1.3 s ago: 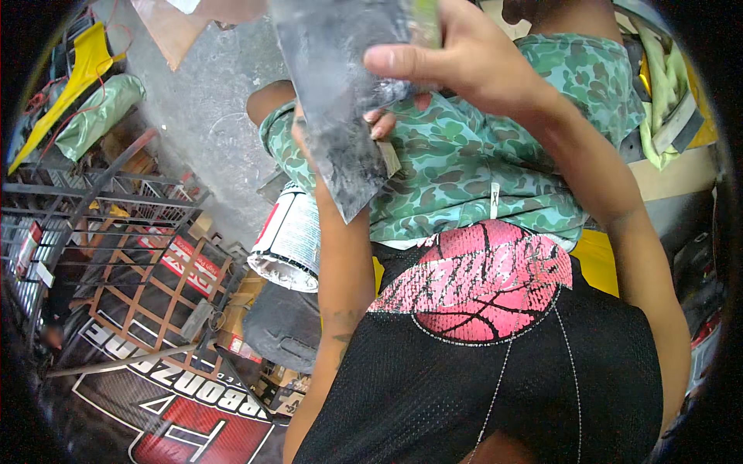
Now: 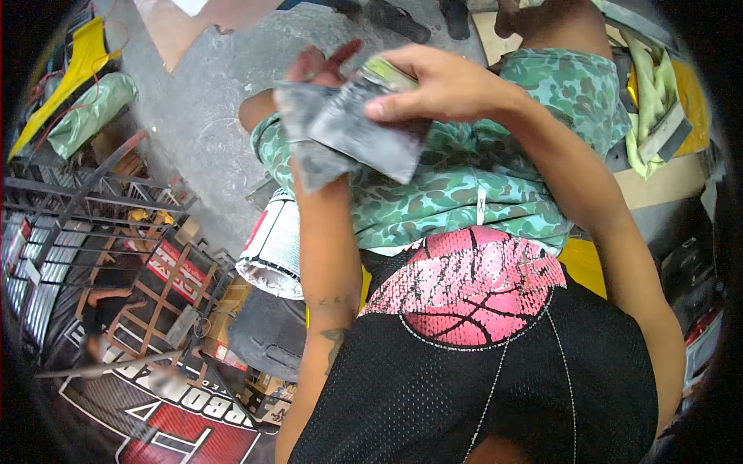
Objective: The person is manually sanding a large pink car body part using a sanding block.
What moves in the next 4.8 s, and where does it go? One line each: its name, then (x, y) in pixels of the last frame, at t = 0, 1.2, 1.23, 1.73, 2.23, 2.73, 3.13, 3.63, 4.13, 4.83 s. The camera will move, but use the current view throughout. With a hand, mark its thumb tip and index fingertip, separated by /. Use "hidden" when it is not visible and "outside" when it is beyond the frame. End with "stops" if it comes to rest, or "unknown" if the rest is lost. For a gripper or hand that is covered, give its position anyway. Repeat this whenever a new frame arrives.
metal putty scraper with yellow-green grip: (374, 119) (339, 105) (339, 106) (370, 85) (354, 100) (357, 118) (359, 136) (356, 131) (374, 163) (374, 169)
metal putty scraper with yellow-green grip: (309, 133) (378, 158) (379, 160) (266, 140) (291, 97) (273, 101) (285, 100) (292, 90) (293, 114) (268, 124)
left hand: (292, 60)/(351, 48) (335, 60)/(372, 58) (328, 58)/(366, 55) (198, 92)/(236, 43) (207, 131)/(289, 40) (171, 149)/(260, 39) (228, 124)/(256, 35) (243, 102)/(259, 25) (283, 148)/(227, 38) (185, 309)/(188, 51)
right hand: (368, 105)/(364, 93) (344, 88)/(343, 86) (343, 96)/(340, 92) (375, 57)/(358, 61) (350, 82)/(340, 73) (367, 113)/(359, 92) (373, 125)/(372, 94) (368, 139)/(365, 102) (380, 181)/(365, 138) (388, 177)/(375, 135)

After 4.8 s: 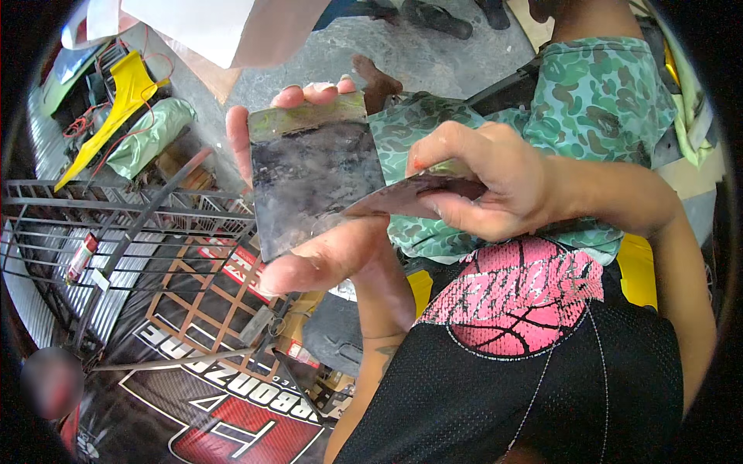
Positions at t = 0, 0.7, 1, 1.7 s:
metal putty scraper with yellow-green grip: (313, 172) (321, 169) (330, 174) (326, 180)
left hand: (256, 318)/(231, 113) (233, 298)/(252, 101) (253, 312)/(254, 107) (263, 322)/(252, 111)

